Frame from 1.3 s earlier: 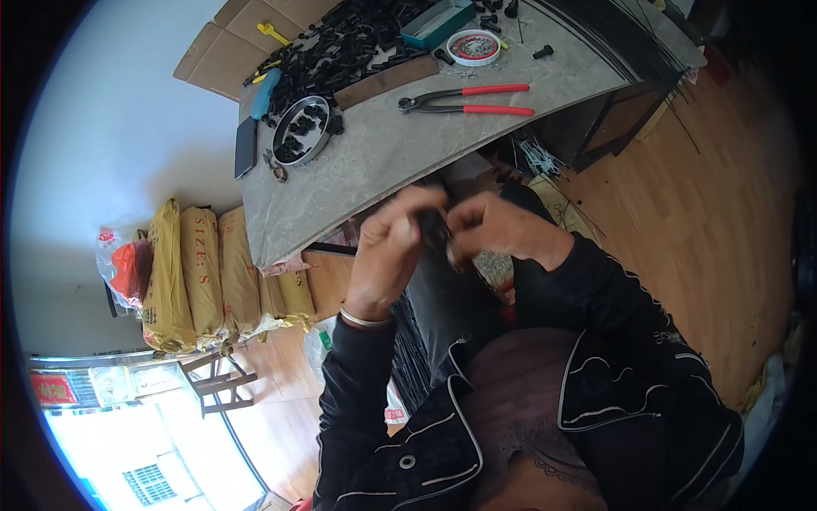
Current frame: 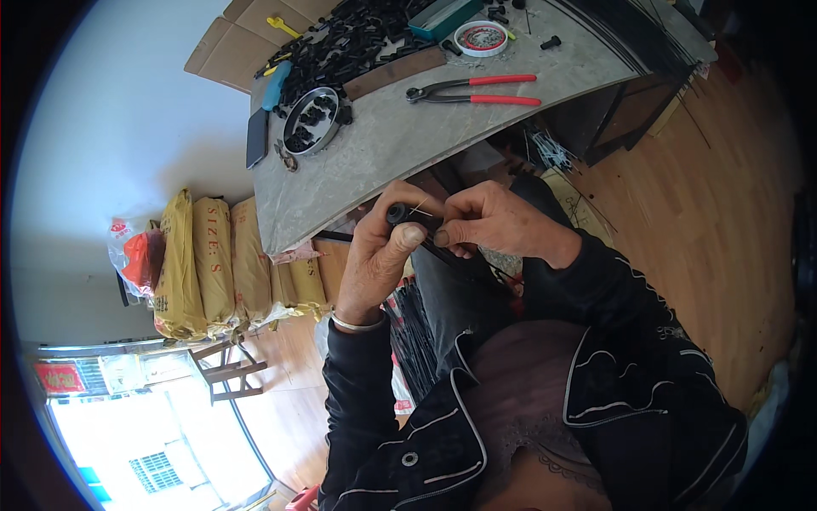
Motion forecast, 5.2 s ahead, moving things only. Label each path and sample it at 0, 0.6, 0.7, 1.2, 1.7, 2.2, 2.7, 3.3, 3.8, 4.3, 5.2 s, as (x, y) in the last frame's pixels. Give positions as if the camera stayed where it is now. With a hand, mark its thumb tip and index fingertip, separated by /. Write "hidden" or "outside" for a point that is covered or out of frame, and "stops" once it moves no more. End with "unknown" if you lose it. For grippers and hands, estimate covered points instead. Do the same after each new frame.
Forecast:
black rib bundle with plastic hub and tie wire: (419, 221) (375, 243) (374, 245) (382, 238) (390, 232) (403, 235) stops
left hand: (429, 226)/(429, 213) (326, 241)/(390, 235) (328, 243)/(390, 235) (345, 229)/(392, 226) (349, 222)/(398, 232) (363, 217)/(410, 233) (369, 211)/(418, 227) (365, 212)/(412, 211) (368, 213)/(408, 204) (369, 214)/(413, 211) (371, 206)/(416, 207)
right hand: (438, 238)/(453, 245) (390, 236)/(391, 217) (386, 236)/(391, 219) (373, 221)/(388, 211) (464, 362)/(460, 358) outside (650, 497)/outside outside outside (651, 427)/(649, 409) (675, 413)/(694, 370)

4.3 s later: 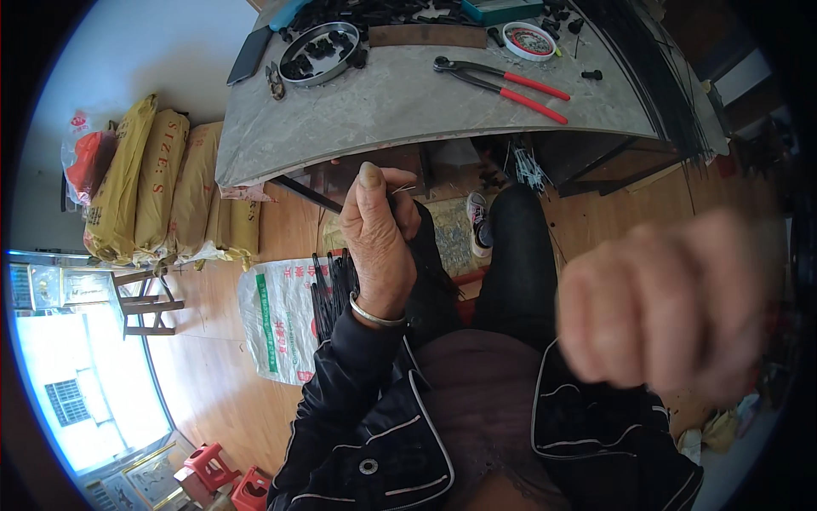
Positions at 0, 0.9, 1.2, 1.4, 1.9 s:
right hand: (713, 444)/(693, 434) (692, 440)/(702, 407) (675, 431)/(688, 413) (701, 365)/(708, 355) (725, 332)/(729, 325)

